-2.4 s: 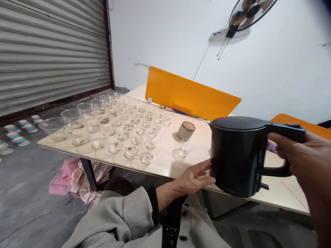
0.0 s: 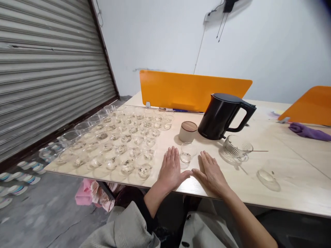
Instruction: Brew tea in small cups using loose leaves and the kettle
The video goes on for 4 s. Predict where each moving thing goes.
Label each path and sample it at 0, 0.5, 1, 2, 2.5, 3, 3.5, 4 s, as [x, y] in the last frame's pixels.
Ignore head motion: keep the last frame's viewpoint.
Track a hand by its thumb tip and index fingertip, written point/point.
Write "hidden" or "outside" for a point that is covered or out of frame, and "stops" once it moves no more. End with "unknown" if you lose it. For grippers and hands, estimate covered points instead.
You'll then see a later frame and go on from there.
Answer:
left hand: [191, 171]/[176, 149] [194, 178]/[186, 156] [190, 172]/[179, 153] [191, 172]/[176, 154] unknown
right hand: [193, 167]/[199, 152] [191, 170]/[194, 152] [199, 169]/[206, 154] [195, 171]/[203, 157] [194, 171]/[202, 156] stops

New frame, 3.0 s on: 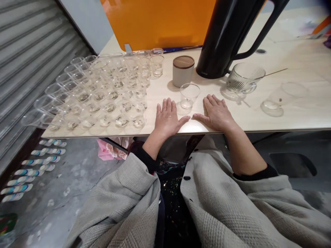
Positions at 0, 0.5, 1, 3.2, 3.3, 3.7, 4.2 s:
long gold spoon: [266, 76] [266, 76] [266, 76] [266, 76] [266, 76] [267, 75] [279, 64]
right hand: [193, 114]/[202, 96] [193, 114]/[201, 96] [193, 115]/[202, 96] [187, 111]/[195, 95] unknown

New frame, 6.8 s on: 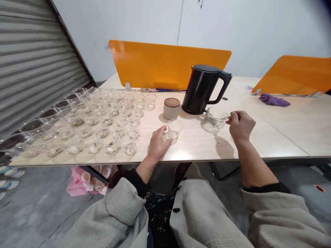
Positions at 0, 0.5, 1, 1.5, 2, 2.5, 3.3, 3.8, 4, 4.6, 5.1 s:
right hand: [232, 113]/[230, 115] [227, 135]/[225, 135] [219, 142]/[219, 143] [204, 126]/[203, 129] [174, 119]/[175, 115] [188, 119]/[185, 115] [180, 142]/[186, 129] stops

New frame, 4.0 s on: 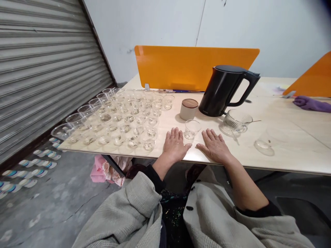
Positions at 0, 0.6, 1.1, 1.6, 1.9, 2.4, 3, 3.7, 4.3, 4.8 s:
clear plastic cup: [191, 130] [191, 130] [191, 130] [191, 130] [190, 129] [172, 120] [171, 114] [170, 111] [168, 109] [168, 109]
left hand: [190, 143]/[181, 131] [191, 143]/[180, 131] [190, 143]/[178, 131] [191, 143]/[178, 131] [190, 143]/[178, 131] [184, 145]/[179, 135] [185, 146]/[180, 140] stops
right hand: [197, 143]/[203, 132] [197, 143]/[203, 132] [197, 144]/[203, 132] [196, 138]/[204, 125] [188, 129]/[196, 120] [171, 116]/[179, 112] [170, 112]/[176, 109] [169, 111]/[174, 109] [239, 131]/[245, 124] [264, 135]/[281, 132]

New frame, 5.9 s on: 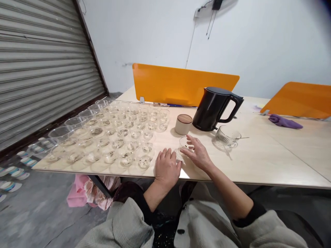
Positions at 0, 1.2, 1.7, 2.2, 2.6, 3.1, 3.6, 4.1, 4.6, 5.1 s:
long gold spoon: [238, 138] [238, 138] [238, 138] [238, 138] [238, 138] [238, 138] [238, 138] [238, 138] [235, 139] [222, 145]
beige ceramic tea canister: [183, 126] [188, 126] [210, 161] [189, 168] [187, 167] [187, 168] [190, 165] stops
round wooden lid: [185, 118] [190, 119] [217, 153] [194, 161] [191, 160] [192, 161] [229, 156] [249, 161] [247, 156] [247, 156]
left hand: [178, 161]/[175, 153] [179, 161]/[175, 152] [188, 167]/[184, 155] [196, 175]/[184, 151] [193, 172]/[182, 150] [194, 173]/[183, 150] [196, 177]/[184, 151] [196, 177]/[182, 152] stops
right hand: [181, 149]/[184, 135] [184, 122]/[192, 113] [209, 157]/[216, 139] [186, 169]/[194, 146] [184, 165]/[191, 146] [185, 163]/[190, 146] [218, 157]/[225, 144] [239, 158]/[250, 153] [242, 135]/[238, 138] unknown

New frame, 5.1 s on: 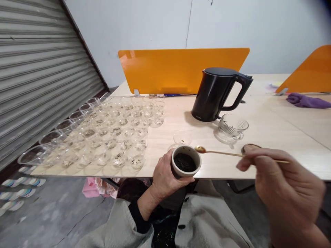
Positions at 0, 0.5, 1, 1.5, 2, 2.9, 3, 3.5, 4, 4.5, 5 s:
long gold spoon: [224, 138] [199, 151] [199, 151] [201, 158] [199, 152] [208, 154] [209, 153] [209, 150] [201, 139] [195, 140] [196, 140]

